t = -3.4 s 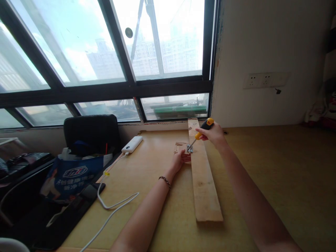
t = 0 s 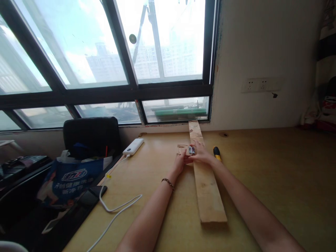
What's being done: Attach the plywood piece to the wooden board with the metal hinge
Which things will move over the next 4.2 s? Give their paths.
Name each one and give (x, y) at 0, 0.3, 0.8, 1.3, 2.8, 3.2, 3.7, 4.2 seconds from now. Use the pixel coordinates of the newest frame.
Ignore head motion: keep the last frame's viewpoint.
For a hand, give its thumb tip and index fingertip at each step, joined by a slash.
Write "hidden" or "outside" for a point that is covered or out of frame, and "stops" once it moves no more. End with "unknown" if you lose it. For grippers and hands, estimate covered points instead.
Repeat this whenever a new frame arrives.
left hand: (187, 150)/(192, 152) (186, 149)/(191, 153) (187, 150)/(190, 150) (187, 151)/(190, 150) (192, 146)/(189, 145) (191, 146)/(190, 146) (192, 148)/(191, 148) (184, 136)/(183, 135)

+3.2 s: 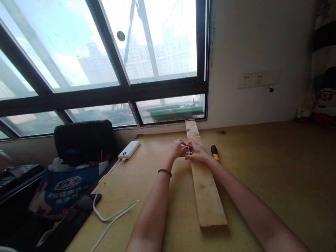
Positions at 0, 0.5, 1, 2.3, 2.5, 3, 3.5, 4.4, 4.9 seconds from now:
left hand: (188, 147)/(187, 147) (188, 149)/(188, 148) (180, 137)/(179, 136) (185, 152)/(185, 159) (186, 153)/(185, 159) (187, 154)/(185, 159) (187, 154)/(184, 158) (186, 153)/(184, 157) (173, 150)/(170, 152)

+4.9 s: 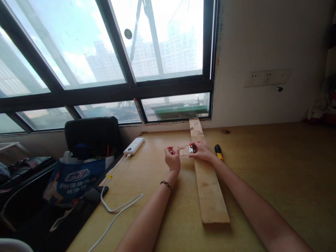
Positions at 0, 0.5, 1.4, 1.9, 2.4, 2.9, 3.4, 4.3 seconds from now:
left hand: (177, 147)/(174, 149) (192, 151)/(190, 150) (191, 150)/(190, 150) (190, 150)/(190, 149) (165, 146)/(166, 151) (162, 155)/(162, 153) stops

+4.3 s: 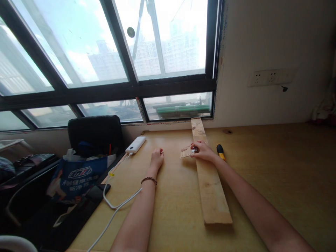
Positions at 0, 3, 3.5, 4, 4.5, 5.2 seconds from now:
yellow and black screwdriver: (222, 154) (222, 154) (222, 154) (224, 161) (223, 162) (214, 124)
small plywood piece: (187, 153) (150, 156) (153, 156) (154, 156) stops
left hand: (162, 153)/(163, 151) (156, 156)/(156, 161) (160, 156)/(160, 156) (163, 156)/(164, 156) (174, 154)/(175, 152) (193, 146)/(196, 148)
right hand: (192, 157)/(192, 149) (221, 148)/(224, 150) (220, 149)/(224, 150) (217, 149)/(221, 150) (212, 155)/(217, 154) (212, 125)/(216, 123)

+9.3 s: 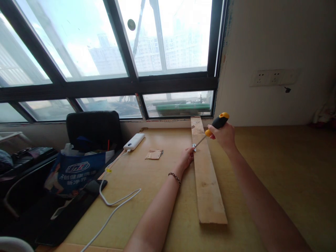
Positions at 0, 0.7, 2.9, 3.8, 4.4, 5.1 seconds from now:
yellow and black screwdriver: (212, 129) (207, 132) (214, 129) (221, 155) (220, 153) (219, 150)
right hand: (208, 126)/(212, 128) (205, 129)/(209, 129) (213, 121)/(217, 126) (216, 149)/(219, 146) unknown

